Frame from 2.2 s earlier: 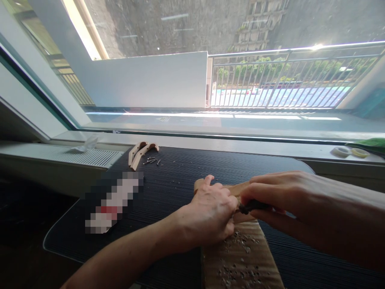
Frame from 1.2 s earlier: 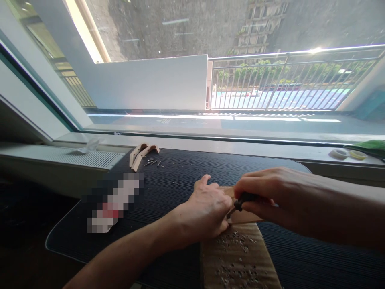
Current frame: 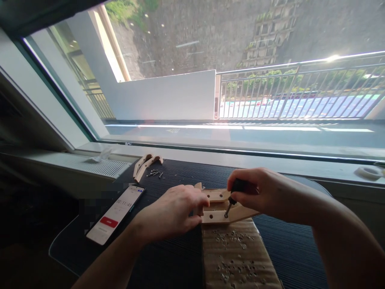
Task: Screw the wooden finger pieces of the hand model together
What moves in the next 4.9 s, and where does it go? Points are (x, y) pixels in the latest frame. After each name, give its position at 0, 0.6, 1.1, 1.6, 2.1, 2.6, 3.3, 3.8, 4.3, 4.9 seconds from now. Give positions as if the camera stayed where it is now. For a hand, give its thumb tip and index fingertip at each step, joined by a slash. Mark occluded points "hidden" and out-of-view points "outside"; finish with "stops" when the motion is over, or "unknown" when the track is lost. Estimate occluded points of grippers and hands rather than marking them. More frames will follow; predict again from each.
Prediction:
left hand: (202, 216)/(208, 214) (211, 219)/(212, 208) (219, 194)/(220, 200) (215, 224)/(210, 220) (218, 224)/(215, 219) (229, 219)/(224, 211) (232, 214)/(233, 213) (231, 214)/(230, 214) stops
right hand: (235, 196)/(234, 198) (237, 196)/(234, 197) (232, 196)/(226, 192) (236, 195)/(227, 189) (237, 196)/(228, 190) (236, 192)/(225, 183) (237, 193)/(221, 189) (234, 192)/(225, 189) (236, 189)/(224, 185) (236, 188)/(221, 184)

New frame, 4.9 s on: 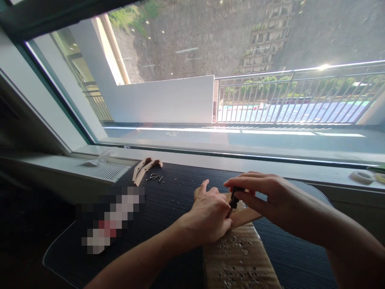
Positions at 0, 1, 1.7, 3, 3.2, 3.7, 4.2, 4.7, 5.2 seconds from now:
right hand: (238, 193)/(223, 189) (235, 191)/(224, 187) (236, 190)/(225, 187) (233, 191)/(225, 191) (231, 187)/(230, 189) (239, 200)/(235, 204) (238, 202)/(226, 194) (237, 195)/(231, 193) (243, 196)/(229, 192)

